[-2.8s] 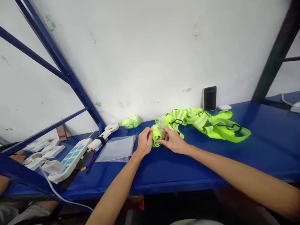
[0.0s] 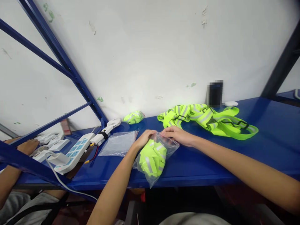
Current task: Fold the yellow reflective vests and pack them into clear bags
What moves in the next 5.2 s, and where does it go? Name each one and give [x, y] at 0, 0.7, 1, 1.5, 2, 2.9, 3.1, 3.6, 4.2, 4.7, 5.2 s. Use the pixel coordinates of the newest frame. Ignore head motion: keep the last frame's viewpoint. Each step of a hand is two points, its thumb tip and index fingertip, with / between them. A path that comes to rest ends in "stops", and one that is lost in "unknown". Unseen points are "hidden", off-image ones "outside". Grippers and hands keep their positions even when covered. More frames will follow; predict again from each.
yellow reflective vest: [153, 158] [156, 158] [156, 158] [157, 158] [156, 158] [158, 161] [158, 161] [158, 158] [158, 159] [163, 150] [139, 109]
clear zip bag: [156, 157] [158, 156] [158, 157] [158, 157] [158, 157] [159, 161] [159, 160] [158, 158] [159, 159] [162, 149] [137, 107]
left hand: [156, 132]/[155, 139] [161, 134]/[159, 139] [160, 132]/[159, 139] [160, 132]/[157, 140] [161, 133]/[160, 138] [163, 137]/[161, 141] [161, 136]/[161, 139] [162, 137]/[162, 138] [163, 139]/[161, 141] [158, 132]/[157, 135] [126, 102]/[126, 102]
right hand: [162, 134]/[161, 138] [163, 137]/[166, 141] [164, 137]/[165, 141] [164, 138]/[165, 142] [164, 137]/[164, 141] [163, 139]/[164, 142] [164, 138]/[167, 142] [164, 139]/[167, 141] [174, 144]/[182, 149] [200, 149]/[210, 158] [178, 123]/[172, 117]

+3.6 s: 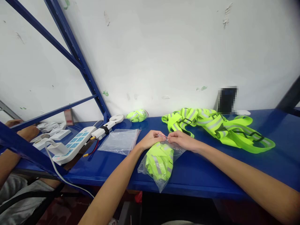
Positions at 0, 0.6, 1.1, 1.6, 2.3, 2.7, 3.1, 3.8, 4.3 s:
yellow reflective vest: [159, 161] [160, 163] [165, 153] [145, 107] [136, 106] stops
clear zip bag: [160, 161] [161, 162] [165, 152] [143, 105] [135, 106] stops
yellow reflective vest: [180, 120] [180, 120] [180, 120] [179, 123] [177, 125] [172, 124] [167, 133] [170, 134] [173, 135]
left hand: [166, 139]/[165, 140] [167, 141]/[164, 143] [162, 134]/[160, 136] [132, 98]/[132, 99] [159, 125]/[160, 118] [157, 121]/[158, 119] [153, 121]/[150, 114] [154, 124]/[157, 126] [171, 139]/[170, 129]
right hand: [168, 141]/[171, 144] [179, 148]/[186, 155] [208, 157]/[218, 169] [184, 126]/[178, 119] [184, 128]/[179, 121] [190, 120]/[188, 112] [180, 133]/[180, 118] [186, 121]/[184, 124] [202, 111]/[187, 110]

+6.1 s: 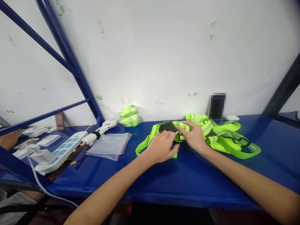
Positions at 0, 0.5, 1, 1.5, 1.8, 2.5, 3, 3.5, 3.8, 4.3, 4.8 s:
yellow reflective vest: [164, 133] [164, 131] [166, 131] [164, 131] [166, 138] [163, 124] [168, 121] [171, 131] [169, 127] [155, 152] [151, 162]
left hand: [180, 146]/[175, 141] [160, 137]/[157, 124] [161, 134]/[159, 133] [157, 138]/[163, 138] [161, 135]/[164, 130] [159, 130]/[148, 116] [150, 128]/[148, 117] [153, 126]/[157, 125] [154, 126]/[155, 123] [155, 134]/[158, 122] [160, 138]/[160, 138]
right hand: [175, 127]/[176, 124] [178, 134]/[179, 132] [184, 124]/[181, 120] [173, 138]/[174, 127] [179, 141]/[170, 131] [168, 108]/[164, 100] [186, 79]/[186, 73] unknown

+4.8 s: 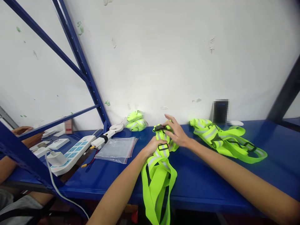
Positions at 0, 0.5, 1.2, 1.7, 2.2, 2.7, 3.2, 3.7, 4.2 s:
yellow reflective vest: [160, 166] [162, 166] [158, 164] [160, 162] [163, 162] [164, 163] [166, 162] [167, 163] [170, 167]
left hand: [168, 142]/[167, 142] [166, 147]/[165, 140] [169, 141]/[170, 143] [175, 147]/[171, 147] [164, 142]/[164, 143] [162, 140]/[162, 139] [162, 138]/[164, 138] [167, 138]/[168, 139] unknown
right hand: [166, 131]/[162, 128] [168, 150]/[164, 131] [171, 141]/[172, 135] [176, 135]/[176, 130] [175, 138]/[174, 133] [174, 137]/[173, 134] [173, 137]/[173, 134] [173, 135]/[174, 131] [173, 139]/[163, 130]

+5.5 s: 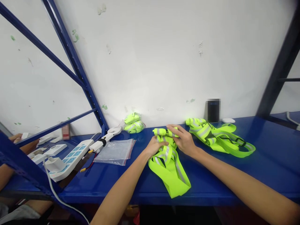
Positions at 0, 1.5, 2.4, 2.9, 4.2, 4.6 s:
yellow reflective vest: [168, 157] [167, 148] [168, 143] [169, 141] [170, 130] [167, 135]
left hand: [170, 143]/[168, 137] [157, 133]/[156, 130] [162, 138]/[160, 132] [161, 134]/[165, 133] [171, 139]/[168, 133] [162, 136]/[160, 132]
right hand: [175, 135]/[167, 127] [167, 138]/[164, 135] [172, 131]/[166, 127] [171, 135]/[169, 127] [177, 132]/[173, 128] [174, 139]/[169, 135]

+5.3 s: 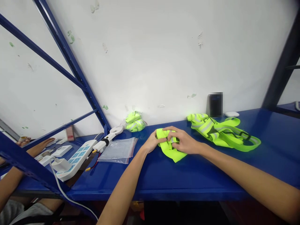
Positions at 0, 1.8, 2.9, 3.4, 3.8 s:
yellow reflective vest: [169, 144] [165, 138] [167, 139] [172, 131] [171, 135]
left hand: [167, 140]/[165, 131] [161, 133]/[167, 138] [160, 131]/[162, 133] [153, 131]/[153, 126] [130, 147]/[126, 153]
right hand: [176, 143]/[170, 143] [168, 145]/[164, 135] [170, 142]/[166, 137] [172, 131]/[172, 125] [171, 131]/[170, 127]

